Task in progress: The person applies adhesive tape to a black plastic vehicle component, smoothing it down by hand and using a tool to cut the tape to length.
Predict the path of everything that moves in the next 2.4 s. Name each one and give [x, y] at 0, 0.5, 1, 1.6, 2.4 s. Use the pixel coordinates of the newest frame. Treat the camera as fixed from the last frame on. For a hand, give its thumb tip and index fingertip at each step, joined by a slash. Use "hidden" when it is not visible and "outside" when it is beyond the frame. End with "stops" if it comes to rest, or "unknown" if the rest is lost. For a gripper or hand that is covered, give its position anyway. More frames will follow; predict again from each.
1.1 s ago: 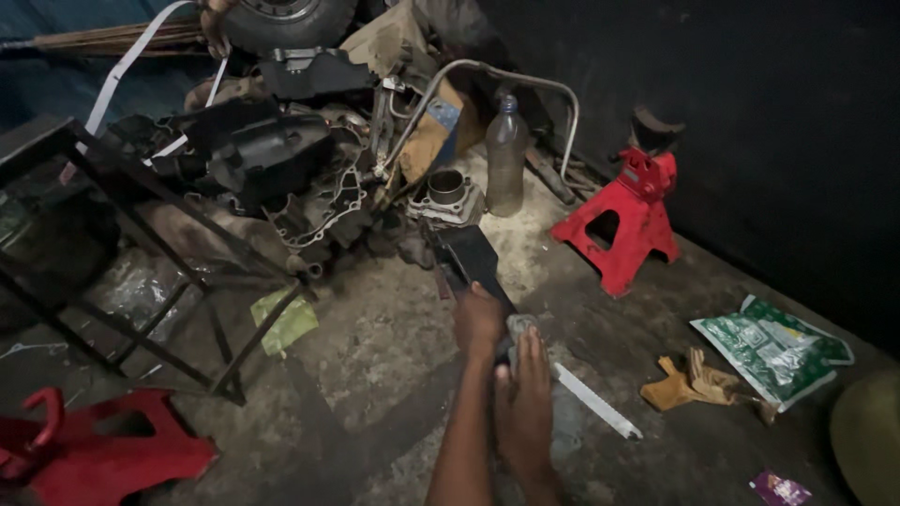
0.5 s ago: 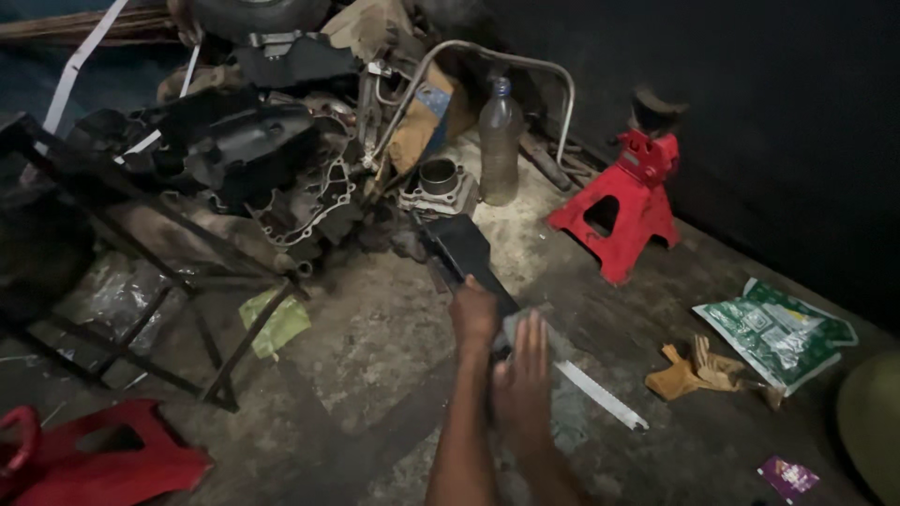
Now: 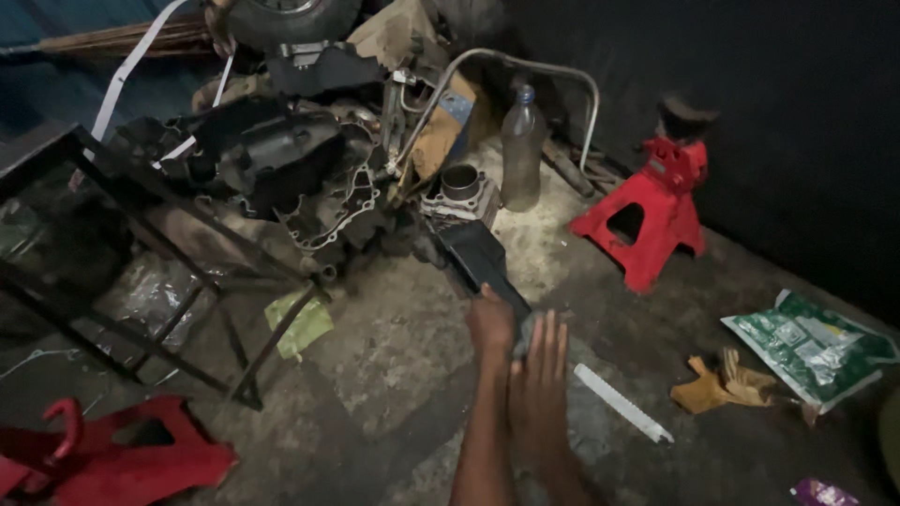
black plastic vehicle component: [496, 287] [509, 295] [486, 305] [504, 279] [527, 284]
small grey cloth scrap: [532, 327] [552, 355] [507, 346] [520, 299] [554, 305]
left hand: [487, 286]/[498, 310] [499, 289]/[503, 313] [456, 307]/[464, 324] [482, 278]/[485, 300] [511, 281]/[514, 301]
right hand: [524, 362]/[545, 325] [548, 376]/[558, 354] [504, 364]/[497, 341] [507, 293]/[504, 288] [540, 299]/[539, 294]

